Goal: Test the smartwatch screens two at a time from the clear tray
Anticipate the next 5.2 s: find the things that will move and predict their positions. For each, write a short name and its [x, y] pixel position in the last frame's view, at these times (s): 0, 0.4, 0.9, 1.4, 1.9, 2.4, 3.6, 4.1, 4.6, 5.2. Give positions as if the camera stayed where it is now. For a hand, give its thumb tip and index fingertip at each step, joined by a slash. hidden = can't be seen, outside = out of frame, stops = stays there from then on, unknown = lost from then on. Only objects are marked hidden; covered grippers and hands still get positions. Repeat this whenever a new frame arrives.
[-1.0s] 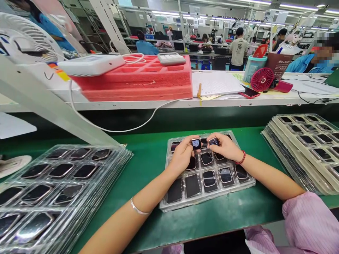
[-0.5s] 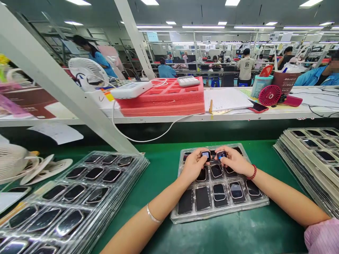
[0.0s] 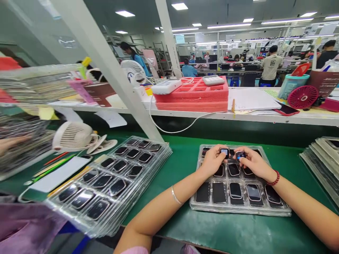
left hand: [228, 154]/[228, 150] [227, 152]/[227, 149] [227, 151]/[226, 147] [223, 151]/[225, 144] [228, 159]/[227, 147] [229, 158]/[222, 139] [230, 153]/[229, 145] [230, 152]/[230, 149] [227, 150]/[230, 147] [226, 159]/[230, 145]
right hand: [238, 160]/[234, 153] [238, 160]/[234, 153] [240, 159]/[233, 152] [243, 162]/[234, 148] [241, 162]/[233, 149] [240, 160]/[233, 149] [238, 157]/[234, 151] [238, 157]/[234, 151] [240, 152]/[234, 152] [241, 160]/[233, 149]

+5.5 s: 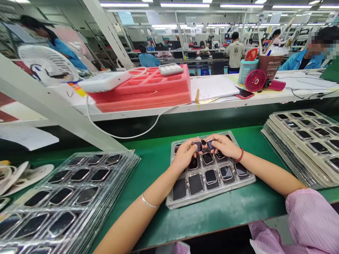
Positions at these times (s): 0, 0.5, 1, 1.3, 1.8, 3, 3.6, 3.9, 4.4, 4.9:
left hand: [200, 145]/[202, 141] [200, 146]/[202, 142] [200, 146]/[202, 142] [200, 148]/[201, 140] [200, 148]/[200, 140] [200, 151]/[199, 138] [201, 149]/[200, 140] [196, 154]/[199, 136] [200, 150]/[200, 136] [199, 150]/[199, 136]

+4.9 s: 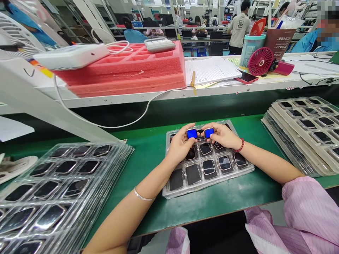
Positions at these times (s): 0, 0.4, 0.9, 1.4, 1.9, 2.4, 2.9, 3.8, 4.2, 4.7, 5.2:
left hand: [196, 139]/[195, 124] [197, 138]/[196, 125] [198, 136]/[197, 132] [194, 131]/[197, 130] [199, 138]/[197, 128] [197, 136]/[196, 134] [198, 137]/[196, 128] [197, 140]/[198, 125] [196, 137]/[197, 128] [197, 141]/[198, 128] [198, 142]/[196, 125]

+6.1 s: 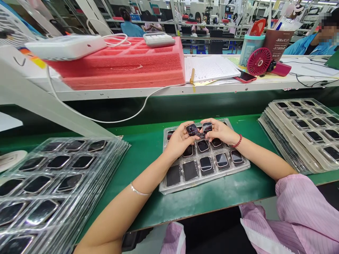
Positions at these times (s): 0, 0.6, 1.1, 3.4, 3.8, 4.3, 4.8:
left hand: [198, 137]/[194, 124] [197, 137]/[197, 126] [196, 138]/[198, 127] [196, 140]/[202, 127] [195, 139]/[197, 127] stops

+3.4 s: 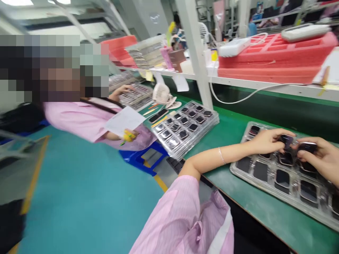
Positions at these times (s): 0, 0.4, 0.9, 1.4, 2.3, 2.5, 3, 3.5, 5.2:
square smartwatch: [286, 142] [281, 140] [281, 140] [281, 139] [320, 188] [331, 242] [290, 111] [288, 128] [265, 136]
square smartwatch: hidden [302, 147] [302, 148] [305, 148] [307, 148] [307, 147] outside hidden outside
left hand: [280, 148]/[295, 138] [282, 147]/[289, 136] [284, 146]/[288, 136] [283, 146]/[288, 136] [319, 195]/[336, 189] unknown

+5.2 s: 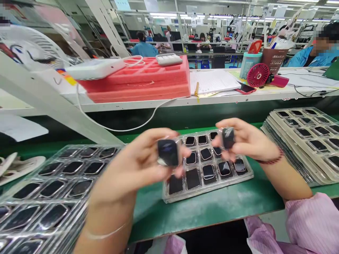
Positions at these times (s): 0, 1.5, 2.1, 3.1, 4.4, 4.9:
square smartwatch: [168, 152] [196, 140] [197, 141] [194, 144] [175, 183] [175, 183]
square smartwatch: [228, 138] [211, 139] [211, 140] [211, 142] [193, 177] [193, 177]
square smartwatch: [208, 172] [208, 172] [208, 172] [208, 172] [204, 143] [201, 141]
square smartwatch: [224, 169] [224, 169] [224, 169] [224, 169] [223, 138] [216, 139]
left hand: [175, 150]/[174, 128] [197, 142]/[198, 127] [199, 144]/[199, 131] [202, 147]/[200, 135] [212, 147]/[210, 141] [202, 141]/[204, 128]
right hand: [234, 155]/[217, 131] [213, 144]/[205, 132] [212, 146]/[204, 133] [211, 148]/[203, 137] [217, 142]/[219, 137] [220, 142]/[210, 131]

